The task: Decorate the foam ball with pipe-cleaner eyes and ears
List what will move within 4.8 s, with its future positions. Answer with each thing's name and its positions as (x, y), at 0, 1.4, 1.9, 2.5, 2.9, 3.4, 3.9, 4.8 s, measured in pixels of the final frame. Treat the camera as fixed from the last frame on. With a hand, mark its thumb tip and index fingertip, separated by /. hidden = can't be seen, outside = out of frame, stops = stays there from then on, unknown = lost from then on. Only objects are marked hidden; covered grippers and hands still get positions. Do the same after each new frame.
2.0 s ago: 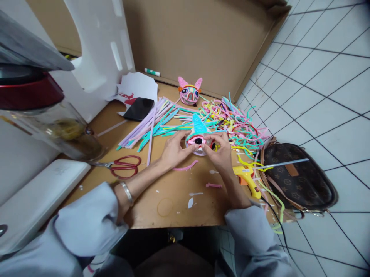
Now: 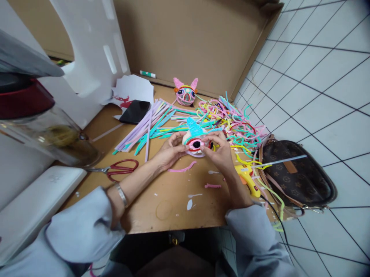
right hand: (200, 147)/(201, 142) (206, 143)/(208, 143) (205, 144)/(207, 145) (207, 142)/(209, 144) (204, 144)/(208, 145) (204, 144)/(204, 146) (203, 143)/(205, 146) (220, 132)/(207, 135)

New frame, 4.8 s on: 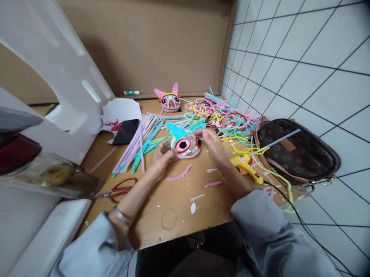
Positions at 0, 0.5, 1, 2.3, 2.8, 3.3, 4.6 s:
foam ball head with turquoise ears: (186, 144) (186, 143) (186, 144) (185, 148) (186, 150) (185, 150) (185, 155)
yellow hot glue gun: (246, 165) (246, 165) (246, 165) (246, 165) (246, 165) (246, 165) (222, 155)
right hand: (203, 130)/(195, 136) (206, 130)/(211, 143) (190, 145)/(189, 137) (186, 147)/(190, 132) (184, 151)/(186, 133) (204, 147)/(200, 140) (218, 161)/(227, 158)

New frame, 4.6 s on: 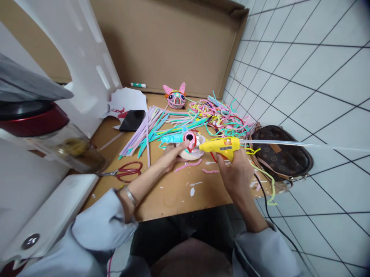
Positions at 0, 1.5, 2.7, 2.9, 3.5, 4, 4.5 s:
yellow hot glue gun: (223, 146) (220, 146) (229, 156) (229, 157) (233, 157) stops
right hand: (219, 152)/(226, 151) (218, 153)/(222, 152) (227, 159)/(234, 160) (223, 155)/(232, 153) (189, 145)/(198, 140) (188, 146)/(198, 141) (192, 148)/(199, 143)

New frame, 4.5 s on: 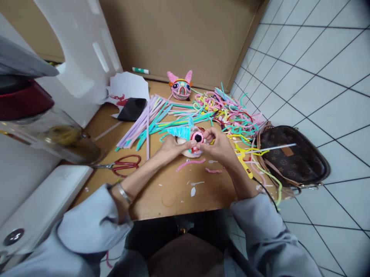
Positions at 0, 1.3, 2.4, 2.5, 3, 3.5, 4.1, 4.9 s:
right hand: (196, 146)/(204, 140) (197, 146)/(206, 141) (202, 120)/(199, 124) (198, 123)/(195, 124) (204, 127)/(205, 121) (200, 132)/(205, 123) (198, 134)/(205, 123) (191, 142)/(203, 121)

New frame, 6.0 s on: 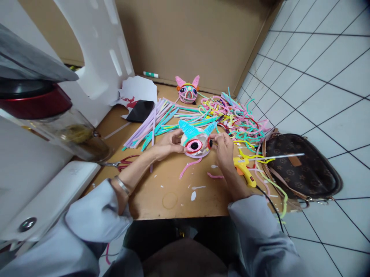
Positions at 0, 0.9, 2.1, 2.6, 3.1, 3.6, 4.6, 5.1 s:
right hand: (216, 133)/(214, 140) (216, 134)/(212, 140) (214, 134)/(213, 140) (215, 132)/(217, 144) (212, 137)/(207, 135) (210, 139)/(206, 137) (196, 142)/(210, 129) (193, 148)/(209, 128)

